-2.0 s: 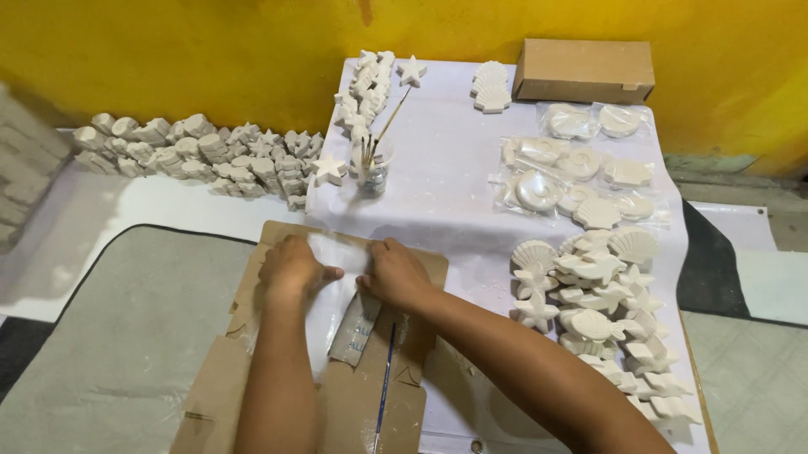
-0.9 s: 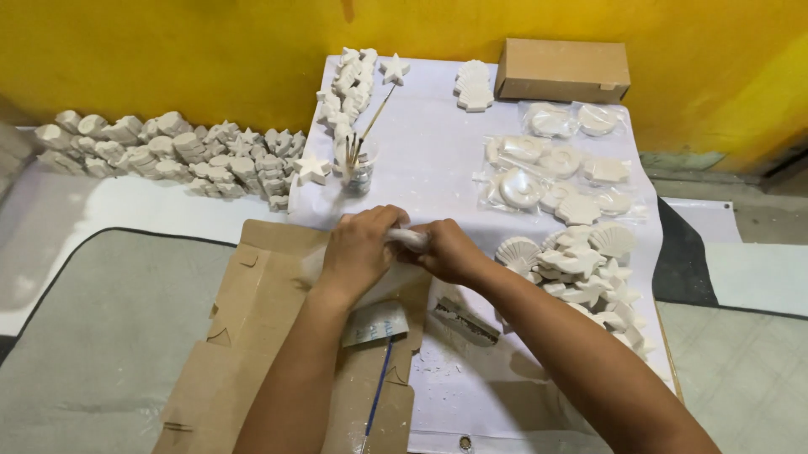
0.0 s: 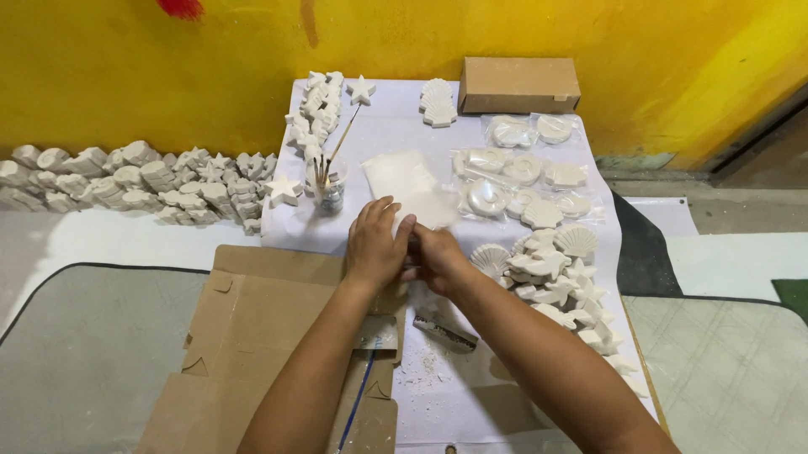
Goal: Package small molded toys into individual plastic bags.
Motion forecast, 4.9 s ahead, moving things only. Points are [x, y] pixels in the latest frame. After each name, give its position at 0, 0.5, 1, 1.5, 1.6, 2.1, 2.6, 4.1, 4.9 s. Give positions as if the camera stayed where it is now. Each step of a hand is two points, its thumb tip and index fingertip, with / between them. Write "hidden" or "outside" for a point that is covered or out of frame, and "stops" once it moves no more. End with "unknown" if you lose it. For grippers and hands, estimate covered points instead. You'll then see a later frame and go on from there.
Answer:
single clear plastic bag: hidden hidden hidden [427, 236] [429, 237] [428, 234] [424, 237] [400, 244] [412, 224]
white molded sea-animal toy: hidden hidden hidden hidden hidden [536, 250] [509, 227] [469, 241] [473, 234]
left hand: [413, 217]/[399, 208] [419, 242]/[411, 221] [405, 236]/[401, 218] [427, 252]/[432, 232] [423, 247]/[430, 239] [425, 244]/[418, 240] [426, 243]/[424, 237] [454, 266]/[465, 250] [454, 253]/[436, 228]
right hand: [406, 219]/[404, 240] [463, 214]/[445, 202] [447, 213]/[451, 216] [455, 251]/[464, 240] [465, 256]/[473, 235] [532, 272]/[527, 248] [504, 231]/[499, 221] [478, 237]/[472, 234] [478, 241]/[468, 229]

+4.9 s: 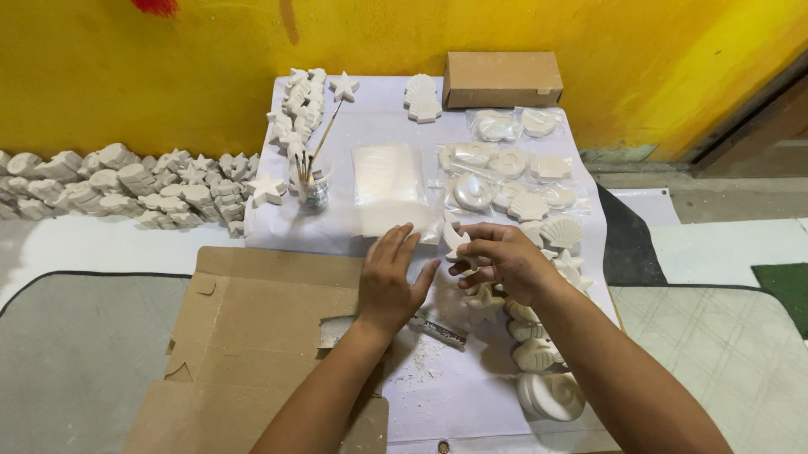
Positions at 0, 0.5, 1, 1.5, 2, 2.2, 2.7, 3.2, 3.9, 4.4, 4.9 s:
single clear plastic bag: [394, 232] [393, 232] [390, 232] [389, 232] [391, 234] [391, 236] [382, 246] [382, 239] [412, 272] stops
white molded sea-animal toy: [456, 241] [461, 238] [458, 251] [457, 253] [451, 256] [460, 252] [444, 236] [439, 239] [431, 265] [426, 250] [422, 246]
left hand: [438, 261]/[418, 236] [407, 254]/[409, 246] [406, 245]/[406, 244] [416, 250]/[419, 246] [421, 257]/[426, 246] [424, 261]/[431, 253] [439, 270]/[447, 260] [425, 254]/[421, 244] [452, 287]/[437, 266] [446, 271]/[437, 248] [446, 260]/[436, 241]
right hand: [460, 249]/[451, 236] [464, 245]/[459, 236] [463, 249]/[458, 243] [465, 250]/[453, 236] [463, 255]/[441, 230] [466, 245]/[444, 232] [453, 237]/[445, 228] [443, 248]/[449, 227] [443, 273]/[440, 243] [456, 243]/[445, 220] [447, 261]/[448, 251]

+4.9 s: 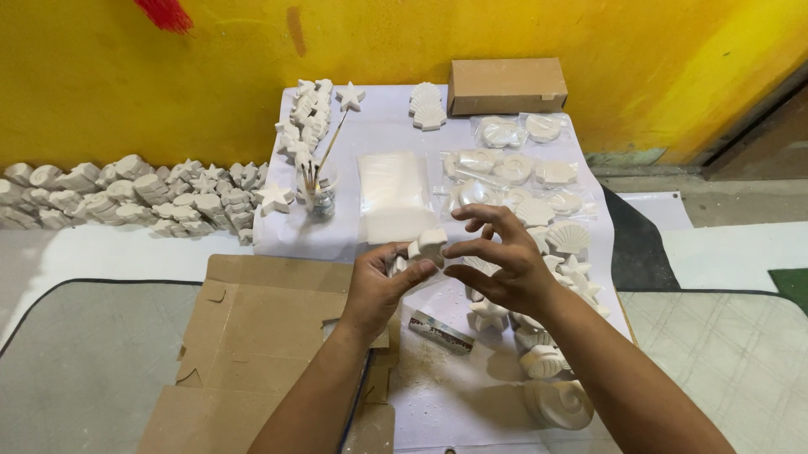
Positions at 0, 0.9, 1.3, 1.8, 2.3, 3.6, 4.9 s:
single clear plastic bag: [412, 271] [435, 301] [430, 285] [425, 281] [422, 289] [419, 291] [426, 275]
white molded sea-animal toy: [423, 250] [435, 263] [426, 255] [423, 265] [421, 270] [418, 278] [424, 269]
left hand: [446, 263]/[437, 245] [435, 267]/[437, 255] [409, 239]/[425, 239] [404, 238]/[422, 243] [385, 248]/[403, 258] [379, 245]/[395, 268] [446, 279]/[430, 261]
right hand: [447, 265]/[448, 255] [452, 257]/[453, 261] [449, 247]/[449, 250] [442, 259]/[445, 263] [438, 264]/[444, 269] [422, 285]/[427, 257] [441, 253]/[447, 246]

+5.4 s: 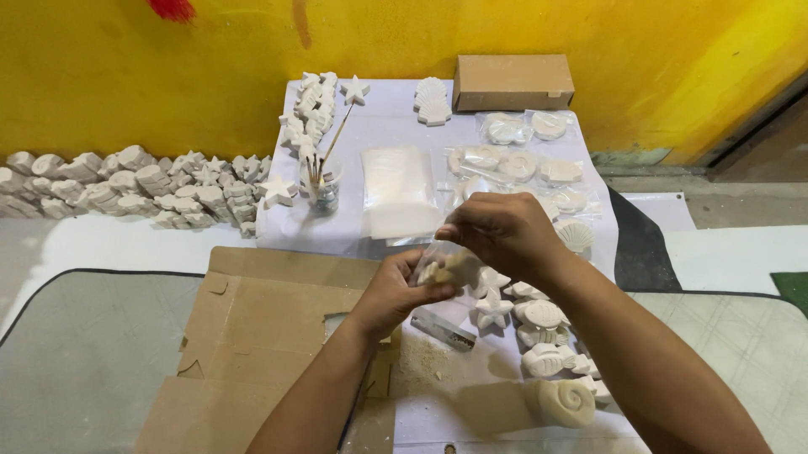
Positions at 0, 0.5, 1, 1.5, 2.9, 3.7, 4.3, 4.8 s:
single clear plastic bag: [443, 264] [462, 266] [464, 259] [452, 241] [448, 241] [467, 239] [472, 231] [447, 250]
white molded sea-animal toy: [441, 270] [453, 283] [442, 284] [429, 246] [433, 258] [465, 274] [471, 270] [448, 277]
left hand: [462, 291]/[453, 266] [463, 313]/[466, 289] [449, 315]/[449, 280] [443, 283]/[435, 253] [420, 252]/[440, 249] [427, 250]/[442, 249] [454, 263]/[458, 246] [415, 246]/[433, 256]
right hand: [443, 224]/[449, 232] [447, 212]/[457, 217] [464, 294]/[458, 262] [456, 253]/[476, 261] [459, 260]/[465, 267] [474, 235]/[485, 233] [470, 205]/[482, 226] [477, 211]/[509, 227]

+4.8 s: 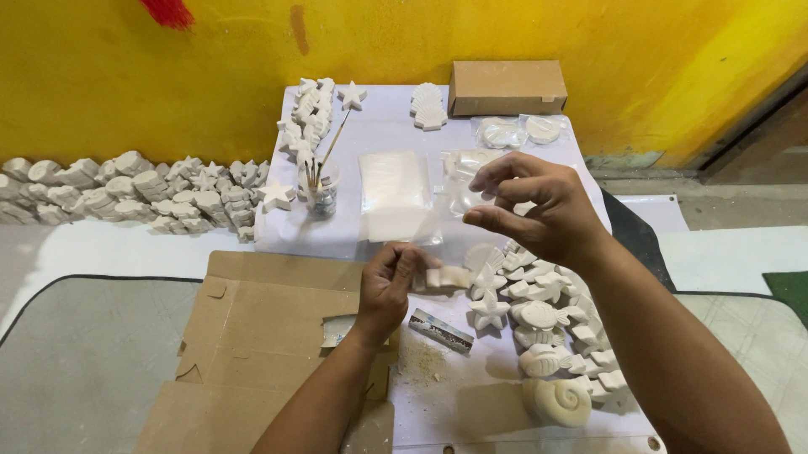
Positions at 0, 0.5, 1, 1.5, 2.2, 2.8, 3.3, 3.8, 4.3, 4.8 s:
single clear plastic bag: [442, 252] [431, 256] [416, 264] [413, 277] [426, 245] [430, 251] [427, 256] [430, 253] [438, 260] [442, 266]
white molded sea-animal toy: [443, 279] [436, 280] [424, 292] [412, 304] [435, 274] [431, 282] [427, 278] [432, 274] [438, 274] [440, 272]
left hand: [410, 248]/[428, 258] [410, 256]/[423, 257] [430, 253]/[436, 256] [375, 242]/[410, 252] [418, 240]/[431, 250] [408, 238]/[420, 246] [397, 243]/[403, 233] [404, 244]/[404, 232] [424, 263]/[419, 252] [421, 266]/[414, 266]
right hand: [471, 213]/[502, 229] [451, 240]/[497, 249] [458, 296]/[473, 176] [427, 284]/[430, 285] [454, 232]/[461, 231] [455, 238]/[465, 215] [451, 248]/[449, 240] [451, 262]/[452, 243] [460, 264]/[459, 248] [469, 260]/[466, 262]

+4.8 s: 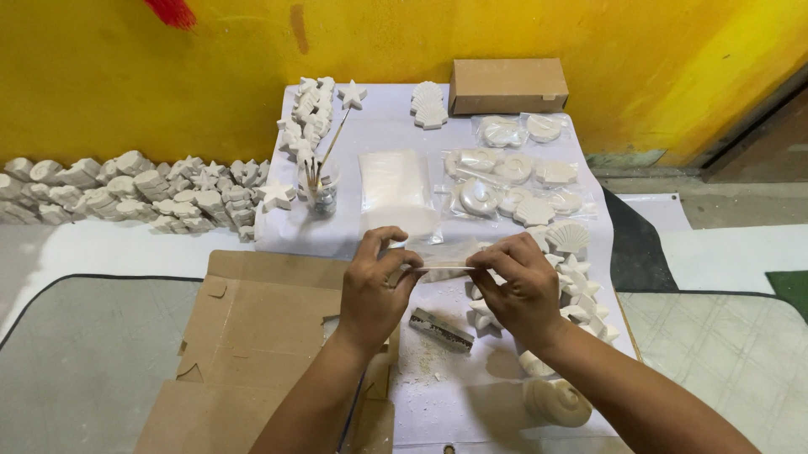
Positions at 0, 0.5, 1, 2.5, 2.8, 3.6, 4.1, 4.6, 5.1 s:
single clear plastic bag: [444, 265] [446, 277] [440, 274] [439, 278] [435, 274] [434, 272] [435, 274] [442, 283] [439, 282]
white molded sea-animal toy: [442, 271] [440, 284] [435, 291] [437, 298] [435, 291] [427, 283] [434, 283] [440, 293] [438, 291]
left hand: [423, 266]/[416, 265] [433, 266]/[426, 263] [412, 255]/[399, 240] [416, 248]/[422, 255] [408, 249]/[398, 230] [417, 254]/[408, 241] [421, 260]/[418, 251] [441, 266]/[439, 264] [426, 251]/[434, 266]
right hand: [471, 259]/[469, 261] [446, 293]/[452, 242] [460, 267]/[453, 264] [469, 244]/[464, 240] [464, 251]/[467, 243] [443, 289]/[449, 259] [452, 271]/[457, 263] [453, 260]/[456, 265] [449, 261]/[443, 260]

